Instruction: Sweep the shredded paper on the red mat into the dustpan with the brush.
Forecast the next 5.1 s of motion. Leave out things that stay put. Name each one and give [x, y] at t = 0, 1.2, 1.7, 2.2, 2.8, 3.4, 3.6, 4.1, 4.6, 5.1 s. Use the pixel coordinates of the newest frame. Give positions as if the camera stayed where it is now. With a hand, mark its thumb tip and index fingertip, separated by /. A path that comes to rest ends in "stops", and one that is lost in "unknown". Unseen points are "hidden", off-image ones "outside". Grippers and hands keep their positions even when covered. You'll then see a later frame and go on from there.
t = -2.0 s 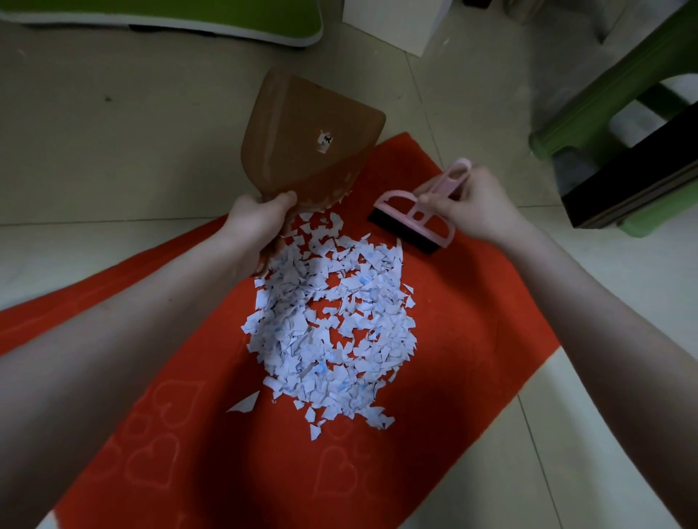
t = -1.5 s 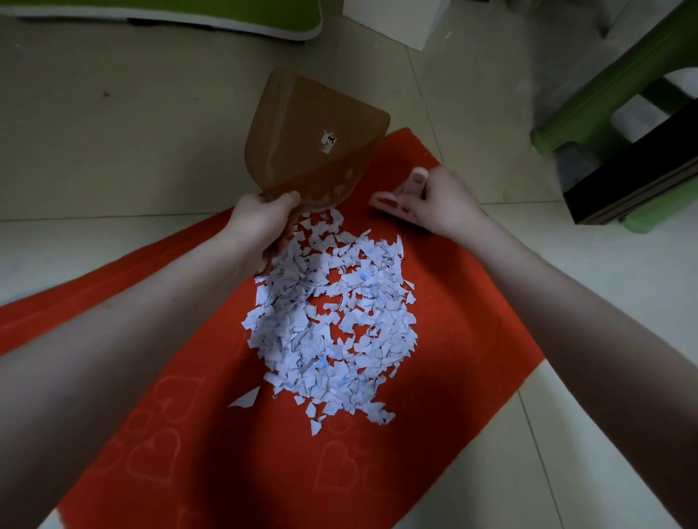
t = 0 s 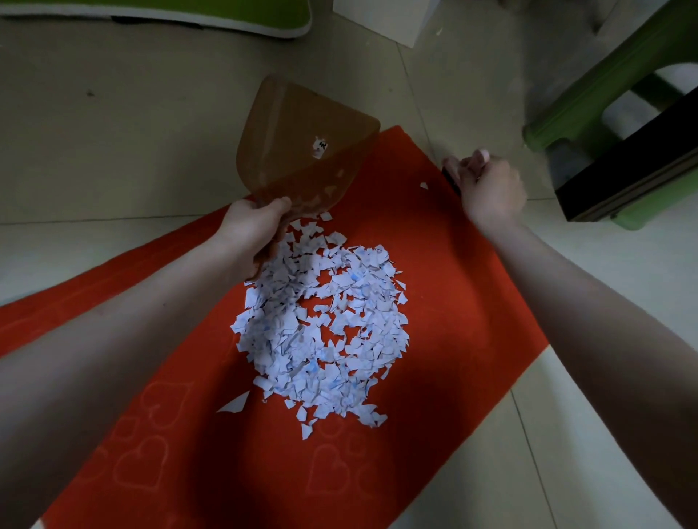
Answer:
translucent brown dustpan: [302, 151] [307, 159] [312, 168] [320, 168] [272, 153] [241, 160] [251, 157] [263, 157] [247, 150] [207, 136]
pink hand brush: [460, 175] [458, 194] [454, 192] [412, 236] [385, 184] [350, 174] [360, 183] [347, 211] [359, 184] [349, 150]
left hand: [290, 198]/[286, 218] [294, 204]/[290, 227] [297, 213]/[291, 235] [305, 213]/[301, 235] [262, 200]/[257, 220] [237, 207]/[233, 227] [243, 205]/[240, 225] [251, 207]/[248, 229] [238, 201]/[233, 223] [204, 192]/[200, 216]
right hand: [462, 162]/[471, 176] [470, 164]/[468, 181] [466, 160]/[464, 177] [405, 215]/[408, 224] [387, 170]/[389, 177] [348, 172]/[353, 176] [360, 180]/[356, 182] [334, 213]/[336, 214] [357, 181]/[364, 185] [337, 136]/[354, 157]

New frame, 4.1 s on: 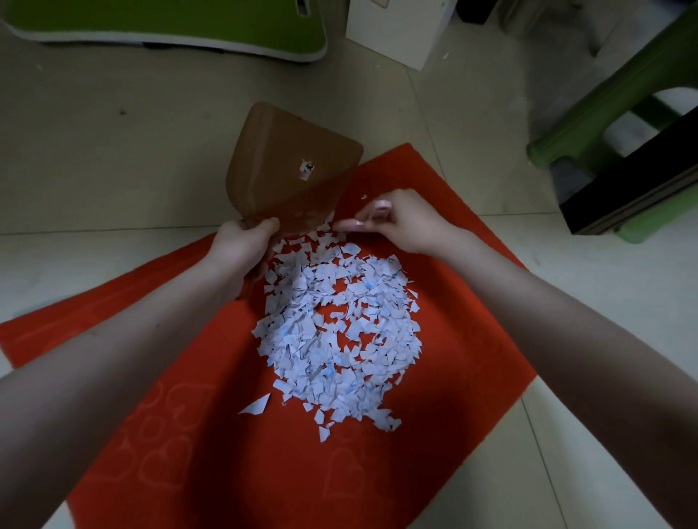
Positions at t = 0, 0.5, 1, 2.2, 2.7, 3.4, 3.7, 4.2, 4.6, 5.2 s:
translucent brown dustpan: [289, 172] [276, 166] [240, 154] [232, 155] [223, 147] [224, 151] [215, 150] [237, 158] [261, 160] [296, 182]
pink hand brush: [364, 222] [376, 198] [367, 166] [318, 230] [302, 205] [325, 233] [291, 203] [322, 287] [383, 238] [369, 280]
pile of shredded white paper: [339, 329] [337, 332] [337, 332] [336, 332] [332, 339] [334, 343] [336, 340] [337, 351] stops
left hand: [276, 219]/[274, 238] [265, 213]/[260, 233] [235, 204]/[231, 227] [227, 207]/[222, 229] [217, 198]/[213, 220] [217, 204]/[212, 227] [210, 202]/[208, 221] [229, 208]/[222, 230] [251, 210]/[244, 234] [278, 228]/[270, 250]
right hand: [352, 225]/[354, 226] [374, 196]/[380, 199] [356, 154]/[370, 173] [324, 228]/[316, 229] [305, 205]/[298, 202] [331, 234]/[322, 231] [285, 209]/[279, 208] [338, 281]/[317, 287] [389, 239]/[379, 232] [370, 270]/[358, 260]

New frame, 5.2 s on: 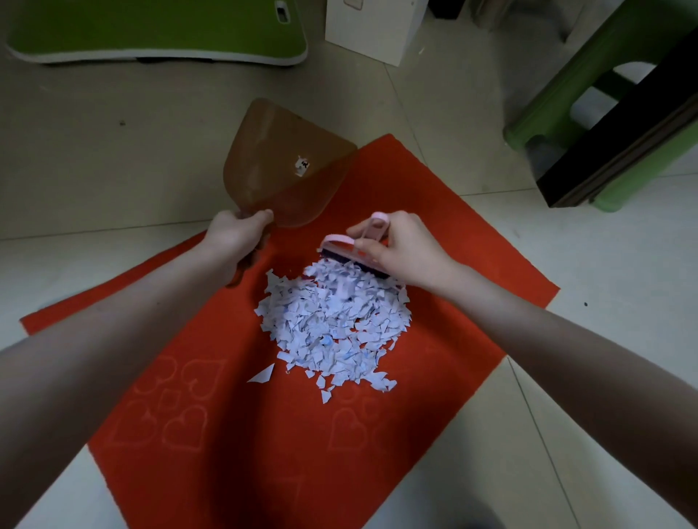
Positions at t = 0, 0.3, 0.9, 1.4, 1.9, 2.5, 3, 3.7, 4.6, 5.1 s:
translucent brown dustpan: [285, 167] [280, 163] [277, 163] [282, 164] [299, 162] [305, 159] [308, 165] [307, 166] [305, 166] [299, 167]
pink hand brush: [357, 251] [366, 216] [353, 217] [364, 266] [411, 248] [384, 267] [413, 227] [392, 207] [407, 184] [421, 221]
left hand: [272, 211]/[266, 229] [270, 207]/[264, 227] [268, 208]/[262, 227] [273, 209]/[268, 227] [286, 207]/[281, 228] [292, 204]/[286, 225] [295, 210]/[290, 229] [294, 210]/[290, 230] stops
right hand: [357, 241]/[346, 234] [366, 215]/[361, 209] [355, 215]/[346, 207] [371, 262]/[361, 259] [400, 246]/[408, 256] [388, 251]/[376, 250] [420, 217]/[410, 215] [394, 206]/[391, 208] [411, 179]/[410, 184] [427, 207]/[418, 205]

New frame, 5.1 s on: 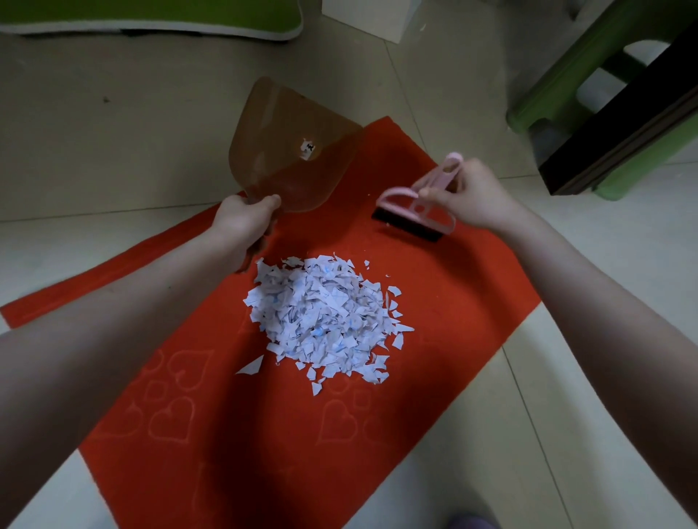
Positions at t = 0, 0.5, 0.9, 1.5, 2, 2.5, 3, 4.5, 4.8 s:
translucent brown dustpan: [290, 149] [298, 155] [301, 158] [299, 164] [294, 157] [298, 160] [293, 163] [284, 169] [288, 169]
pink hand brush: [418, 208] [386, 206] [416, 192] [419, 206] [389, 230] [388, 176] [413, 200] [400, 195] [390, 154]
left hand: [279, 194]/[276, 215] [285, 201]/[282, 221] [288, 203]/[283, 222] [286, 207]/[283, 227] [281, 203]/[276, 222] [284, 204]/[279, 224] [281, 206]/[276, 226] stops
right hand: [424, 194]/[416, 191] [383, 198]/[381, 200] [422, 175]/[414, 173] [422, 187]/[416, 185] [384, 218]/[378, 223] [387, 174]/[390, 177] [409, 180]/[399, 180] [384, 197]/[377, 193] [387, 144]/[381, 147]

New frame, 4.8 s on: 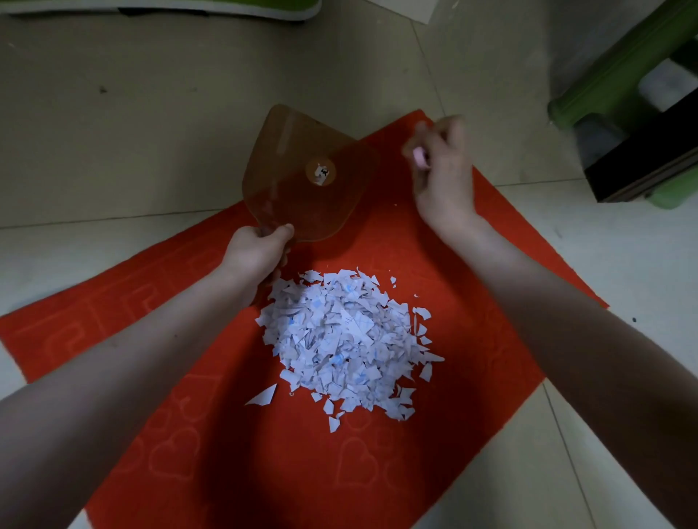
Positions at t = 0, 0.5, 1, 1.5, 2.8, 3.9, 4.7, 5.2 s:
translucent brown dustpan: [304, 177] [299, 174] [298, 175] [316, 177] [311, 201] [332, 203] [302, 180] [237, 154]
pink hand brush: [423, 159] [423, 191] [428, 206] [395, 150] [433, 297] [442, 366] [323, 429] [269, 325]
pile of shredded white paper: [345, 341] [345, 341] [345, 341] [345, 341] [345, 351] [343, 368] [338, 342] [350, 352]
left hand: [293, 223]/[291, 247] [287, 220]/[285, 244] [286, 223]/[283, 244] [299, 225]/[295, 250] [284, 251]/[274, 276] [297, 253]/[287, 278] [275, 234]/[266, 257] [225, 215]/[218, 239]
right hand: [421, 148]/[413, 150] [429, 194]/[418, 190] [408, 207]/[402, 205] [366, 150]/[371, 165] [432, 278]/[425, 274] [457, 349]/[435, 339] [318, 411]/[313, 412] [276, 291]/[271, 300]

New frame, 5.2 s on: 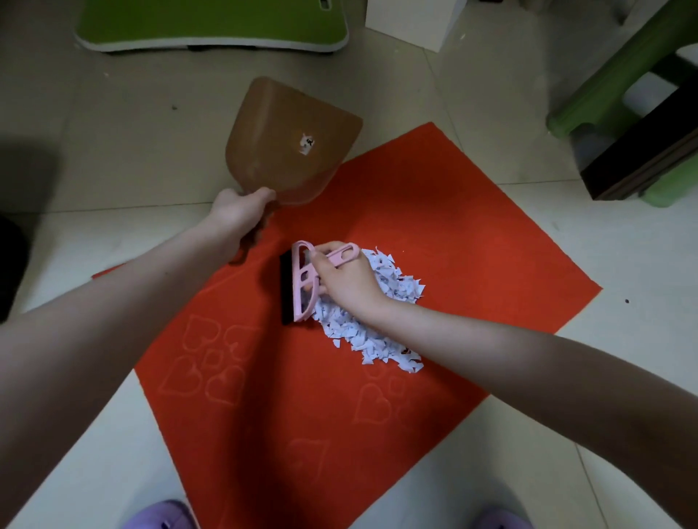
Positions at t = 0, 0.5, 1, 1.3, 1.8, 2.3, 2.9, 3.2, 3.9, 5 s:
translucent brown dustpan: [289, 145] [290, 172] [260, 218] [243, 267] [226, 336] [219, 330] [232, 328] [251, 324] stops
pink hand brush: [305, 279] [338, 287] [381, 236] [359, 216] [341, 201] [310, 262] [407, 245] [393, 248] [298, 291] [310, 264]
pile of shredded white paper: [369, 309] [361, 309] [361, 309] [361, 309] [361, 309] [357, 316] [360, 311] [360, 312] [302, 344] [290, 350]
left hand: [276, 192]/[271, 209] [261, 214]/[254, 223] [207, 249]/[195, 269] [171, 291]/[153, 309] [151, 352]/[128, 370] [147, 342]/[121, 361] [162, 339]/[133, 359] [185, 334]/[160, 358] stops
right hand: [312, 252]/[308, 260] [355, 261]/[345, 267] [410, 211]/[399, 218] [383, 202]/[378, 200] [336, 201]/[343, 195] [315, 263]/[308, 258] [405, 229]/[403, 223] [383, 242]/[394, 256] [288, 272]/[285, 268] [309, 252]/[305, 239]

